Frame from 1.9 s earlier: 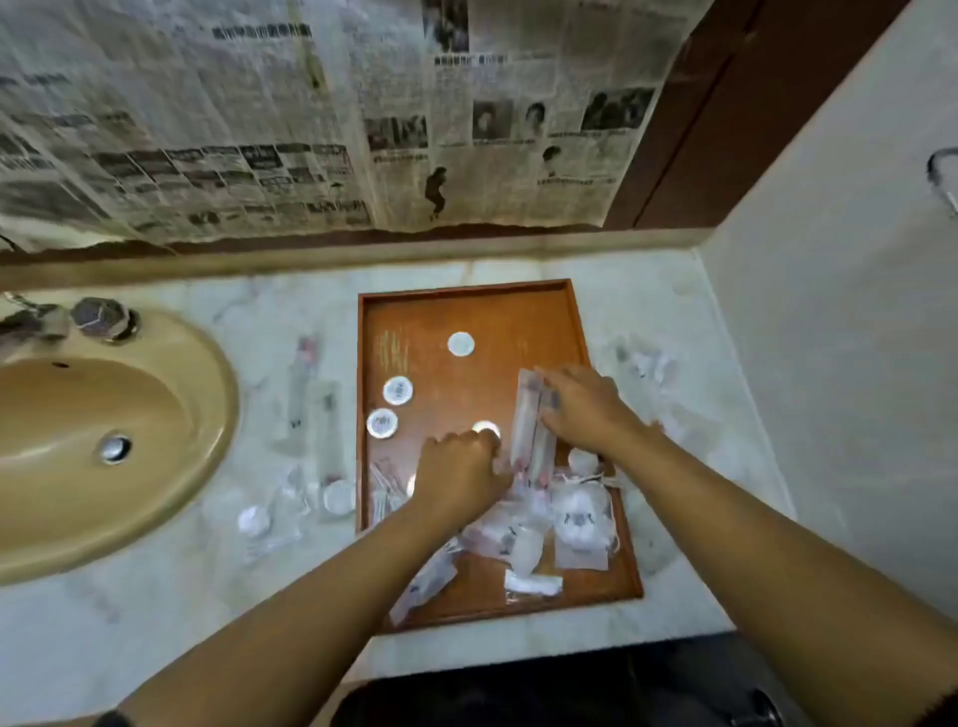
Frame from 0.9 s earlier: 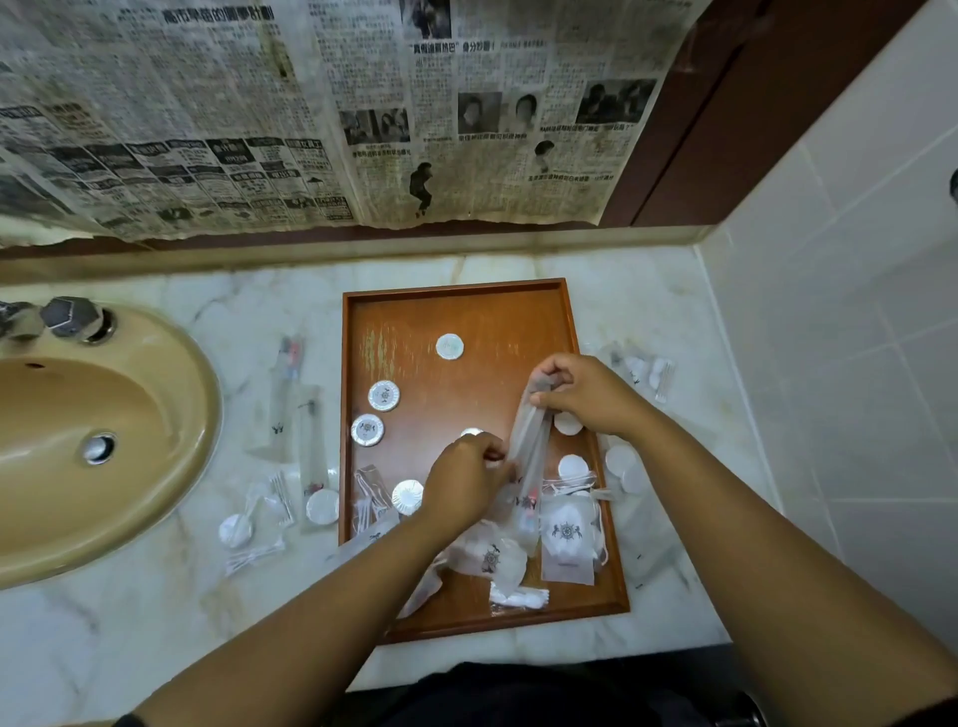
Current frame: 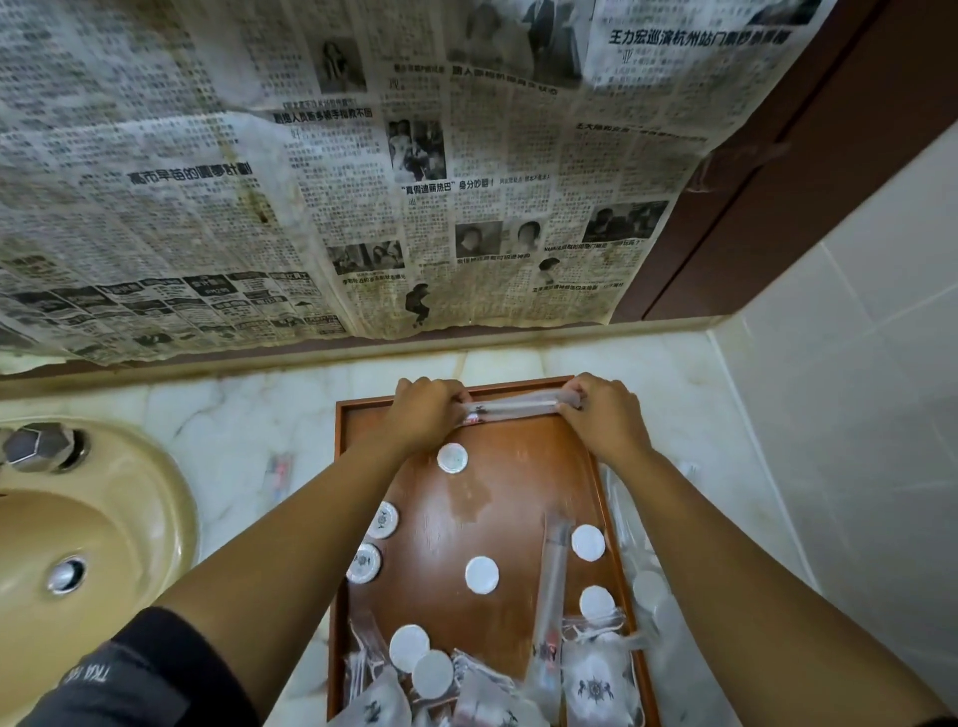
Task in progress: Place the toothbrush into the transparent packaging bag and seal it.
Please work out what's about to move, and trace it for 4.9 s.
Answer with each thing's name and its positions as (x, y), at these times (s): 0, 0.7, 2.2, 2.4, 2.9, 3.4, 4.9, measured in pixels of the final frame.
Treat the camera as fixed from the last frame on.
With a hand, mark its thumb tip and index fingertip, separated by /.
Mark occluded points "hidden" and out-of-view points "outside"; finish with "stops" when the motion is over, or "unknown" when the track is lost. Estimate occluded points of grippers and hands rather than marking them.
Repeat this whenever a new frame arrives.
toothbrush in translucent bag: (516, 405) (507, 406) (502, 406) (507, 403) (500, 403) stops
left hand: (464, 404)/(467, 407) (463, 423)/(459, 410) (446, 417)/(448, 422) (474, 412)/(460, 405) (504, 455)/(470, 411) (495, 450)/(466, 410) (551, 629)/(517, 618)
right hand: (563, 400)/(567, 397) (559, 402)/(561, 378) (543, 421)/(539, 415) (510, 449)/(531, 417) (506, 445)/(528, 406) (509, 447)/(535, 413) (573, 549)/(560, 539)

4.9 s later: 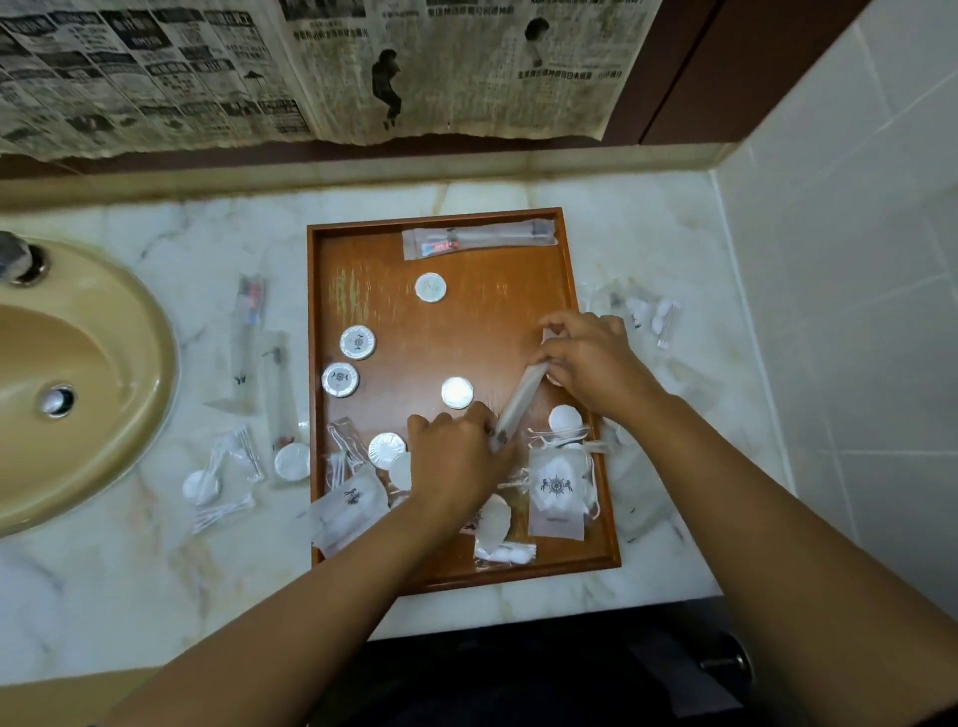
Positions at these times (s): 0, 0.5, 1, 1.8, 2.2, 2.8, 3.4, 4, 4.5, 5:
toothbrush in translucent bag: (521, 402) (486, 294) (478, 253) (486, 257) (490, 260) (490, 251) (483, 259) stops
toothbrush in translucent bag: (623, 345) (623, 345) (623, 345) (623, 345) (623, 345) (623, 345) (623, 345) (623, 345) (641, 337) (548, 290)
left hand: (518, 430)/(488, 426) (452, 304)/(442, 281) (429, 277)/(429, 247) (478, 301)/(454, 260) (480, 288)/(457, 259) (478, 287)/(456, 257) (496, 336)/(483, 291) (519, 394)/(521, 359) (516, 401)/(521, 364) (442, 317)/(427, 287)
right hand: (546, 370)/(534, 361) (543, 288)/(538, 280) (531, 257)/(527, 243) (522, 287)/(543, 263) (557, 258)/(554, 252) (547, 257)/(554, 243) (551, 339)/(554, 312) (642, 394)/(671, 379) (659, 384)/(665, 379) (577, 319)/(575, 311)

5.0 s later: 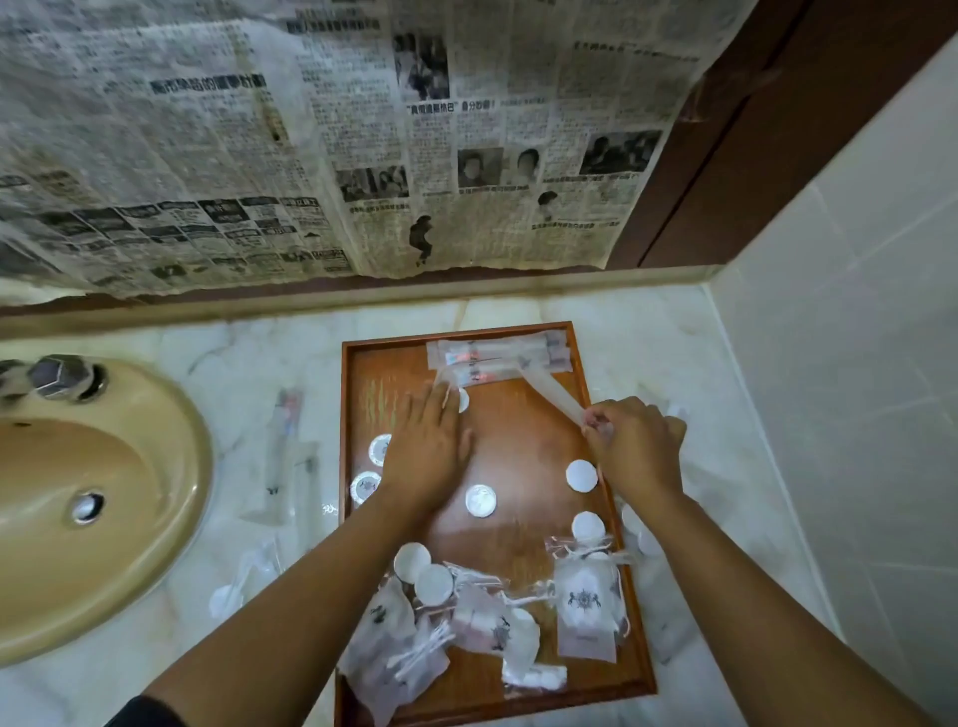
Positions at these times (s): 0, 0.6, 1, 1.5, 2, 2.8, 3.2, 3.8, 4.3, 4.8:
toothbrush in translucent bag: (563, 399) (537, 407) (526, 418) (498, 405) (504, 404) (515, 394) (530, 413) (501, 405) (516, 403) (514, 392)
small round white box: (457, 399) (461, 449) (469, 484) stops
left hand: (466, 428)/(451, 398) (503, 513)/(483, 460) (509, 536)/(491, 481) (479, 444)/(463, 401) (454, 418)/(450, 403) (487, 425)/(480, 430) (457, 387)/(452, 369) (458, 393)/(457, 397) (472, 412)/(465, 401) (473, 401)/(471, 400)
right hand: (593, 427)/(590, 419) (573, 437)/(573, 428) (567, 450)/(568, 440) (545, 405)/(537, 399) (564, 404)/(564, 401) (520, 414)/(515, 435) (536, 410)/(521, 413) (545, 405)/(538, 397) (574, 407)/(575, 393) (573, 384)/(575, 382)

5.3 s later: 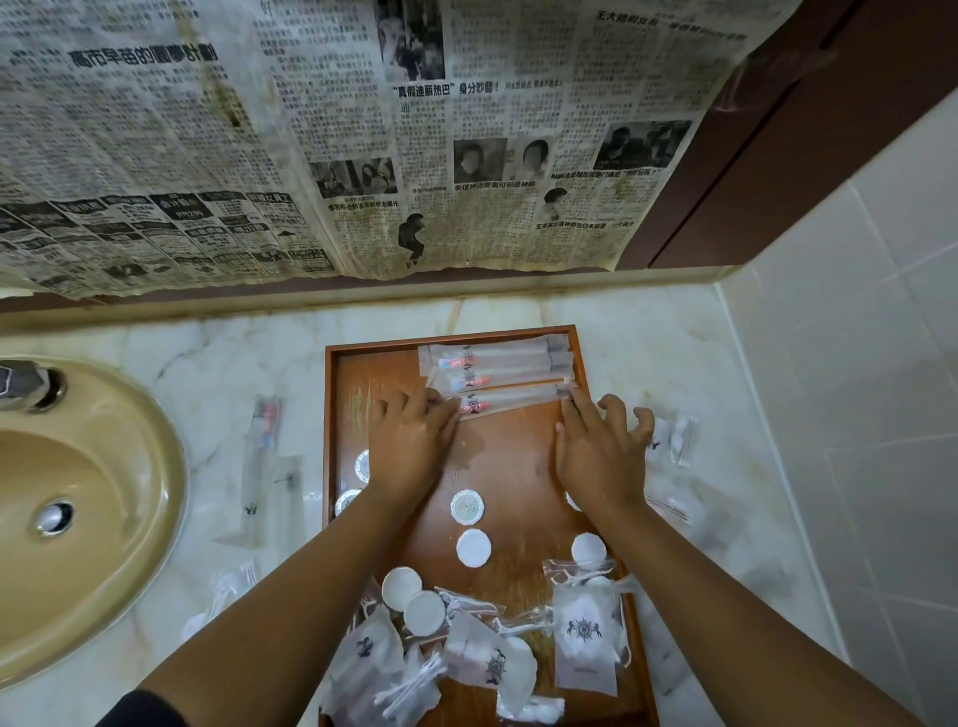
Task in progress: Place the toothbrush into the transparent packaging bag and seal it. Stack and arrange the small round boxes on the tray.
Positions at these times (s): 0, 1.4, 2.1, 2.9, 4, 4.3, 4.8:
small round white box: (576, 498) (576, 498) (576, 498) (576, 498) (576, 498) (585, 497) (517, 503)
small round white box: (588, 550) (588, 550) (588, 550) (588, 550) (588, 550) (588, 550) (548, 527)
small frosted pouch with logo: (485, 657) (485, 657) (485, 657) (494, 649) (558, 600) (557, 610) (568, 623)
left hand: (449, 411)/(449, 403) (472, 401)/(464, 358) (421, 553)/(425, 534) (463, 585)/(467, 554) (504, 523)/(503, 505) (588, 518)/(581, 480) (511, 510)/(514, 505)
right hand: (566, 426)/(573, 403) (495, 394)/(517, 345) (489, 585)/(490, 554) (508, 679)/(504, 630) (566, 623)/(573, 594) (563, 637)/(575, 610) (574, 548)/(591, 546)

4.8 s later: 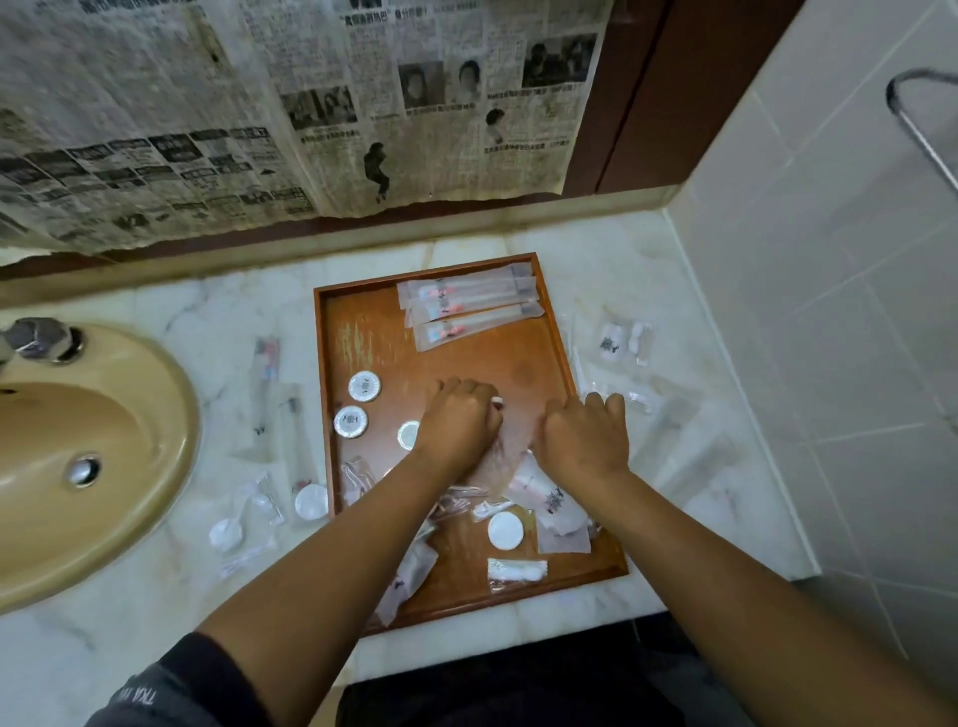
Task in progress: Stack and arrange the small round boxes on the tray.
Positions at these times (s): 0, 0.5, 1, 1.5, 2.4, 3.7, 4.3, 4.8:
toothbrush in translucent bag: (263, 397) (263, 397) (263, 397) (263, 397) (263, 397) (267, 391) (264, 369) (429, 336)
small round white box: (493, 402) (438, 405) (356, 389) (346, 319) (336, 306) stops
small round white box: (521, 419) (481, 399) (439, 378) (405, 321) (393, 312) (335, 303) stops
left hand: (487, 406)/(491, 406) (434, 412)/(431, 392) (373, 397)/(359, 373) (347, 331)/(342, 323) (342, 316)/(327, 314) (276, 415)/(242, 411) (237, 400)/(233, 394) (412, 369)/(404, 356)
right hand: (544, 432)/(559, 430) (532, 420)/(536, 424) (443, 381)/(443, 361) (412, 321)/(411, 312) (398, 308)/(401, 301) (286, 345)/(247, 340) (275, 329)/(266, 329) (443, 310)/(447, 311)

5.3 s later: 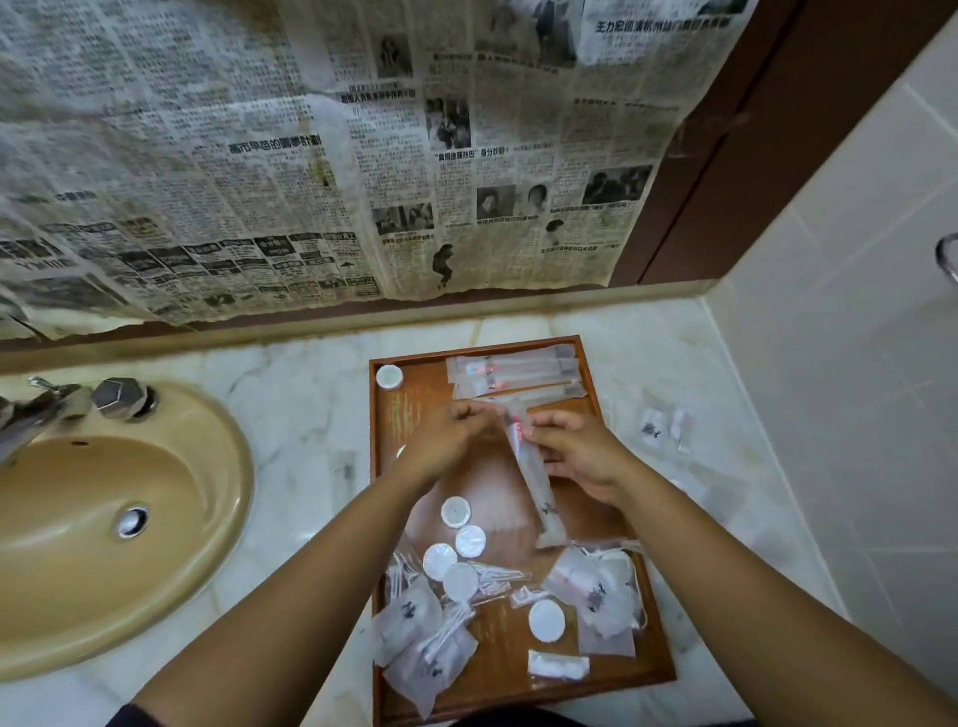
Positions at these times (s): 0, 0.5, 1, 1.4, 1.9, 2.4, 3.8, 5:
toothbrush in translucent bag: (533, 477) (525, 463) (540, 417) (543, 421) (531, 424) (525, 424) (534, 418) (532, 429)
left hand: (492, 412)/(502, 416) (484, 403)/(488, 414) (502, 443)/(495, 456) (493, 417)/(492, 424) (466, 416)/(479, 419) (468, 430)/(476, 423) (553, 418)/(547, 429) (494, 437)/(488, 429)
right hand: (523, 431)/(517, 426) (523, 432)/(521, 417) (564, 416)/(565, 401) (563, 430)/(582, 407) (577, 423)/(572, 416) (561, 414)/(565, 410) (551, 416)/(547, 408) (576, 418)/(577, 415)

